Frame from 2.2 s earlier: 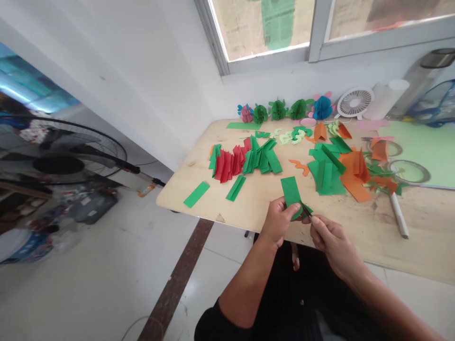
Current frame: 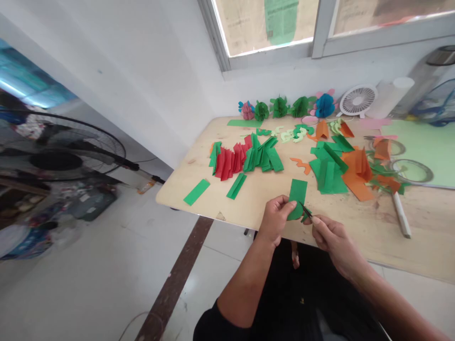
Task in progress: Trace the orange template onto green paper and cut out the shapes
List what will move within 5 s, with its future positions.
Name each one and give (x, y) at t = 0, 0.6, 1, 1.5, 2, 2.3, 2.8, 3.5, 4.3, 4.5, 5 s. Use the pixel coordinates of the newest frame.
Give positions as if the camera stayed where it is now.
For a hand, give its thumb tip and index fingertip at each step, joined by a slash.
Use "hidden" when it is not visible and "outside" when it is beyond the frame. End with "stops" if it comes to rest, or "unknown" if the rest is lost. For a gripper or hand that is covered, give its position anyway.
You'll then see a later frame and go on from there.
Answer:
folded green paper strip: (297, 198) (298, 198) (298, 197) (298, 198) (297, 198) (297, 199) (300, 204) (305, 207) (309, 210) stops
small thread snips: (309, 213) (310, 212) (309, 212) (310, 213) (309, 211) (309, 211) (315, 214) (319, 221) (325, 230) stops
left hand: (300, 202)/(294, 209) (301, 202)/(296, 210) (301, 202)/(297, 209) (301, 203)/(297, 210) (299, 202)/(295, 210) (299, 200)/(293, 205) (302, 202)/(294, 209) (310, 210)/(303, 213) stops
right hand: (311, 216)/(319, 237) (312, 214)/(315, 234) (313, 214)/(311, 229) (312, 215)/(310, 228) (314, 215)/(311, 229) (312, 214)/(311, 228) (316, 215)/(322, 233) (317, 217)/(316, 232) (322, 217)/(323, 235) stops

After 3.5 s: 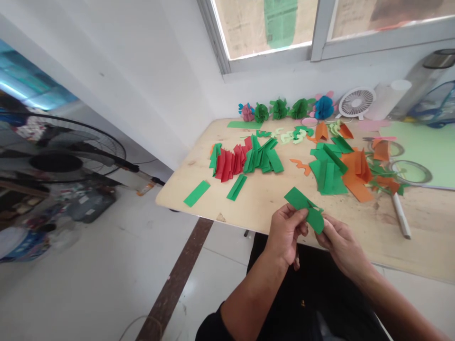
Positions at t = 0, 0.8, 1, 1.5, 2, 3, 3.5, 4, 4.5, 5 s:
small thread snips: (320, 222) (325, 231) (325, 231) (326, 232) (328, 233) (330, 233) (331, 233) (337, 236) stops
right hand: (317, 218)/(316, 233) (322, 218)/(324, 236) (321, 217)/(325, 235) (322, 219)/(325, 236) (321, 218)/(327, 236) (321, 217)/(325, 235) (323, 217)/(328, 235) (323, 219)/(330, 236) (322, 218)/(324, 235) (323, 219)/(325, 237)

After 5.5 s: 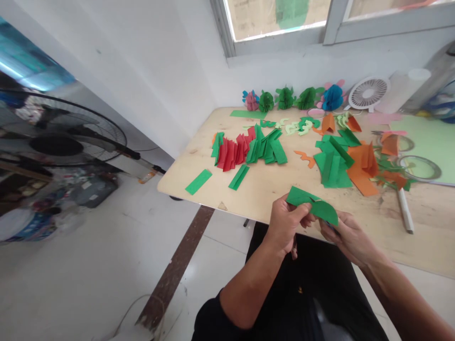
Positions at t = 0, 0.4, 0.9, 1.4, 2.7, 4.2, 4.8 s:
right hand: (326, 213)/(331, 233) (327, 212)/(335, 234) (325, 212)/(333, 234) (325, 211)/(333, 233) (326, 211)/(329, 232) (326, 214)/(320, 229) (322, 213)/(325, 233)

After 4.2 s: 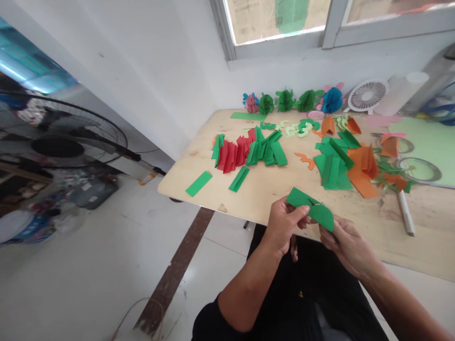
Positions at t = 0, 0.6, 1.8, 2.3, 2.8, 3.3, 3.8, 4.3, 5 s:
folded green paper strip: (311, 208) (308, 207) (304, 206) (305, 205) (304, 206) stops
left hand: (312, 207)/(308, 210) (307, 201)/(304, 206) (305, 194)/(300, 199) (308, 194)/(303, 198) (307, 194)/(302, 199) (304, 196)/(299, 202) (306, 197)/(302, 202) (307, 197)/(302, 203) (305, 195)/(298, 204)
right hand: (326, 216)/(321, 231) (322, 216)/(325, 235) (317, 212)/(321, 233) stops

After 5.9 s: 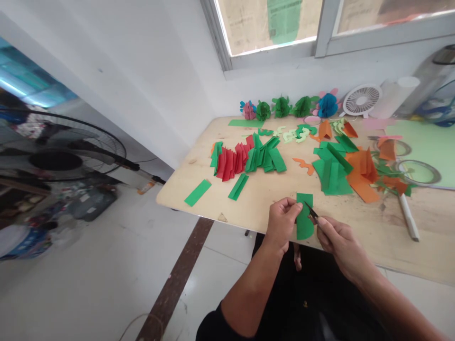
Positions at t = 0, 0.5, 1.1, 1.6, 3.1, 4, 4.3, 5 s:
small thread snips: (314, 214) (314, 214) (314, 214) (314, 215) (316, 216) (318, 211) (318, 219) (322, 205)
left hand: (306, 202)/(300, 211) (306, 204)/(300, 211) (305, 203)/(301, 210) (305, 204)/(301, 211) (308, 206)/(303, 211) (290, 192)/(288, 200) (287, 194)/(284, 201) (288, 203)/(282, 209)
right hand: (318, 216)/(326, 242) (318, 218)/(325, 242) (317, 218)/(323, 238) (318, 218)/(317, 235) (316, 216)/(325, 239) (322, 216)/(313, 221) (306, 223)/(307, 227) (309, 211)/(314, 216)

